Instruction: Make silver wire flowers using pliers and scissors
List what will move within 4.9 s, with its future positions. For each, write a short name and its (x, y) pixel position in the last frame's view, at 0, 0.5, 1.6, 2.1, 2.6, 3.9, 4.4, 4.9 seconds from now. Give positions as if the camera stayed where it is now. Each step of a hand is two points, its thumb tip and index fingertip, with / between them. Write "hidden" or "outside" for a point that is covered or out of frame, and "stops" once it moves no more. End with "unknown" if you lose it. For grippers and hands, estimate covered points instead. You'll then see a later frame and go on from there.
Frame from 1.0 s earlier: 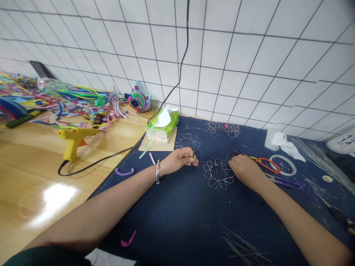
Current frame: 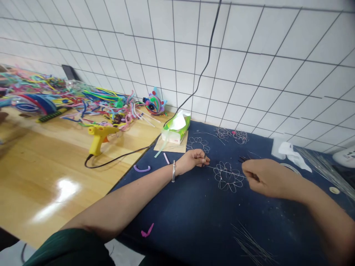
red-handled scissors: (278, 171) (278, 171) (278, 171) (264, 178) (261, 174) (238, 190) stops
bundle of short silver wire pieces: (207, 162) (208, 163) (210, 167) (210, 167) (214, 168) (223, 180) (224, 181) (225, 183)
left hand: (207, 161)/(203, 160) (208, 165)/(206, 165) (208, 171)/(211, 170) (209, 171)/(209, 171) (213, 170)/(214, 170) (223, 182)/(225, 181) (224, 185)/(226, 184) (224, 186)/(225, 186)
right hand: (252, 178)/(256, 181) (222, 153)/(224, 156) (220, 155)/(222, 158) (256, 163)/(254, 164) (267, 181)/(264, 169) (230, 188)/(232, 179) (229, 189)/(231, 182) (231, 191)/(232, 189)

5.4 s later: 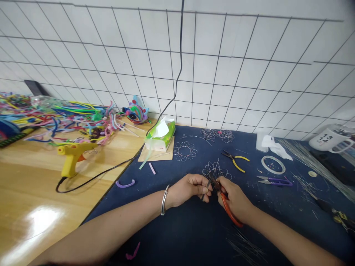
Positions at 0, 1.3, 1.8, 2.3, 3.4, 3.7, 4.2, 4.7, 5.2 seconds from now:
red-handled scissors: (223, 196) (227, 195) (240, 189) (251, 184) (250, 178) stops
bundle of short silver wire pieces: (211, 185) (208, 186) (197, 167) (190, 160) hidden hidden hidden hidden hidden
left hand: (209, 190)/(211, 189) (207, 191)/(210, 192) (196, 169)/(198, 169) (191, 164)/(192, 164) (166, 157)/(169, 158) (154, 161)/(156, 161) (159, 152)/(161, 152) (162, 154)/(163, 155) (164, 154)/(165, 154)

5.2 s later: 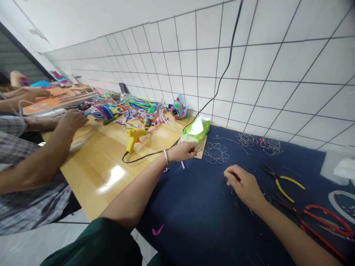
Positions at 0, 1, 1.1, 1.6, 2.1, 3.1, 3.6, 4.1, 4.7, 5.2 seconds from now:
bundle of short silver wire pieces: hidden (222, 173) (223, 175) (223, 177) (222, 177) (221, 177) (221, 177) (224, 174) (225, 177) (232, 184)
left hand: (195, 153)/(196, 153) (220, 175)/(219, 177) (222, 177)/(220, 179) (223, 182)/(220, 182) (222, 181)/(221, 182) (221, 182)/(221, 182) (221, 181)/(220, 181) (221, 176)/(219, 176) (188, 149)/(189, 149) (228, 190)/(235, 187)
right hand: (228, 173)/(226, 177) (230, 172)/(227, 174) (231, 172)/(227, 174) (229, 174)/(225, 175) (228, 175)/(225, 177) (224, 174)/(222, 176) (225, 174)/(223, 176) (228, 171)/(227, 173) (233, 170)/(231, 172) (237, 179)/(234, 181)

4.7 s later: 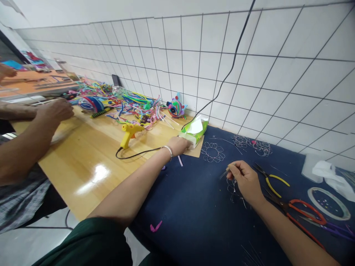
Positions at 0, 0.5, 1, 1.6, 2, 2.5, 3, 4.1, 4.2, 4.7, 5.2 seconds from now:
bundle of short silver wire pieces: (225, 174) (232, 180) (246, 217) (243, 204) (244, 207) (244, 206) (242, 204) (245, 208) stops
left hand: (188, 147)/(188, 147) (228, 185)/(234, 183) (247, 226)/(243, 224) (245, 216)/(240, 216) (245, 218)/(239, 216) (246, 218)/(238, 217) (243, 214)/(237, 213) (244, 220)/(238, 217) (245, 220)/(237, 216) (244, 216)/(238, 214) (245, 219)/(238, 217)
right hand: (232, 167)/(230, 170) (236, 175)/(233, 178) (251, 210)/(250, 213) (252, 205)/(249, 208) (254, 209)/(251, 214) (254, 208)/(250, 211) stops

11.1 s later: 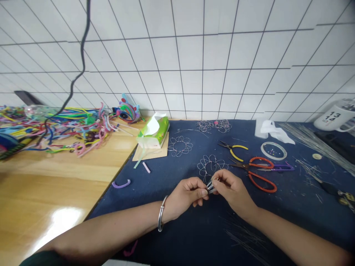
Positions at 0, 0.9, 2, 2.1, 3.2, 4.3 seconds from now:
bundle of short silver wire pieces: (210, 187) (210, 200) (206, 196) (206, 196) (212, 195) (216, 177)
left hand: (208, 191)/(206, 193) (211, 207)/(208, 208) (208, 200)/(210, 206) (208, 200)/(211, 207) (212, 206)/(212, 208) (218, 182)/(220, 183)
right hand: (215, 181)/(214, 183) (209, 193)/(210, 195) (209, 192)/(205, 195) (209, 193)/(205, 196) (216, 196)/(209, 179) (307, 174)/(308, 177)

